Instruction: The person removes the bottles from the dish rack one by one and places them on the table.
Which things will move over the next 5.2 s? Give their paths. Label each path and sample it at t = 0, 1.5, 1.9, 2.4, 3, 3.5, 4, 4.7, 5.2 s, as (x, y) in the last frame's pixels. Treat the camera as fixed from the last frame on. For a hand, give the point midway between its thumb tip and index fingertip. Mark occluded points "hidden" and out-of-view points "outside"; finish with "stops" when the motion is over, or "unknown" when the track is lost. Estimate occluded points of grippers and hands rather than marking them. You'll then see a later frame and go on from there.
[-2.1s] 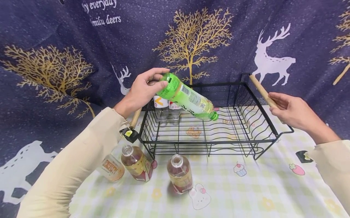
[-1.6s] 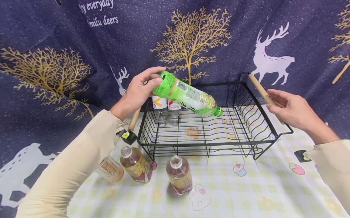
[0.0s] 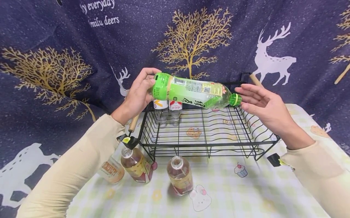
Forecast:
green plastic tea bottle: (195, 93) (199, 94) (202, 96) (205, 99) (213, 108) (223, 122) (232, 134) (251, 152) (247, 161)
left hand: (157, 76) (157, 83) (160, 86) (159, 87) (158, 83) (157, 84) (154, 87) (150, 91) (146, 99)
right hand: (241, 94) (235, 94) (237, 93) (240, 95) (248, 102) (256, 110) (264, 118) (260, 132) (254, 143)

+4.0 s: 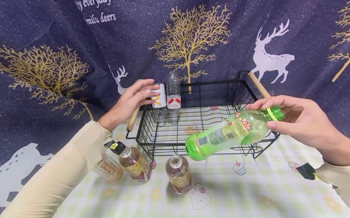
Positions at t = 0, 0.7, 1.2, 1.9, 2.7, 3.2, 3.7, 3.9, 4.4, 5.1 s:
green plastic tea bottle: (231, 133) (250, 151) (245, 160) (242, 164) (239, 168) (236, 172) (235, 173) stops
left hand: (151, 85) (148, 89) (144, 98) (139, 107) stops
right hand: (262, 117) (259, 131) (253, 141) (250, 145) (243, 152) (239, 157) (235, 160) (234, 161) (234, 163) (261, 122)

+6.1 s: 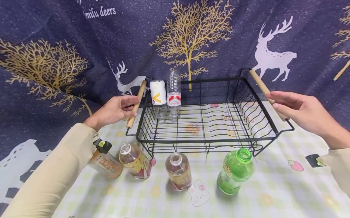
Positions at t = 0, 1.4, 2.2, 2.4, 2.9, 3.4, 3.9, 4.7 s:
left hand: (136, 106) (147, 89) (160, 77) (162, 76) (165, 75) (168, 76) (169, 74) (172, 73)

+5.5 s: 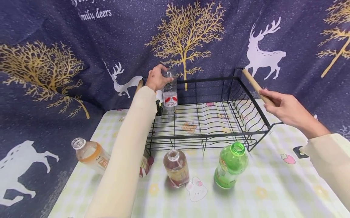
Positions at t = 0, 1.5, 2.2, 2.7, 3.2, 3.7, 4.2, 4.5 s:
clear water bottle with red and white label: (170, 93) (170, 85) (171, 84) (170, 84) (171, 84) (173, 85) (176, 87) (179, 87)
left hand: (169, 74) (166, 68) (164, 66) (165, 64) (162, 65) stops
right hand: (262, 97) (262, 97) (261, 96) (261, 96) (261, 96) (261, 96) (259, 95) (254, 95)

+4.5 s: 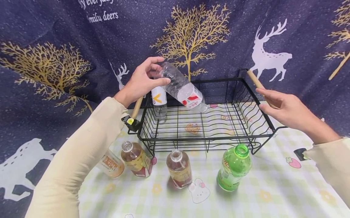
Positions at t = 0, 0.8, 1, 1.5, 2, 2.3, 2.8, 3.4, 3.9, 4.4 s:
clear water bottle with red and white label: (183, 88) (195, 87) (196, 87) (197, 90) (202, 94) (204, 94) (206, 96) (210, 95) (218, 94) (228, 95)
left hand: (166, 69) (165, 78) (164, 80) (162, 86) (165, 92) (166, 93) (166, 95) (168, 97) (167, 96) (159, 99)
right hand: (259, 97) (251, 96) (251, 94) (249, 92) (244, 93) (242, 94) (241, 94) (245, 93) (253, 91) (264, 93)

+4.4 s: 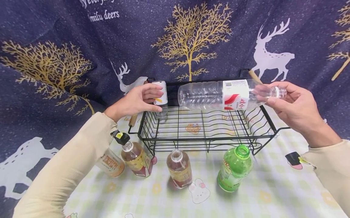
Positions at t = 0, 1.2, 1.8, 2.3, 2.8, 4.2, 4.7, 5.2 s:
clear water bottle with red and white label: (230, 95) (239, 101) (249, 99) (259, 98) (271, 102) (298, 126) (297, 132) (297, 140)
left hand: (160, 99) (144, 109) (141, 107) stops
right hand: (267, 93) (279, 98) (290, 96) (301, 95) (316, 94) (339, 92) unknown

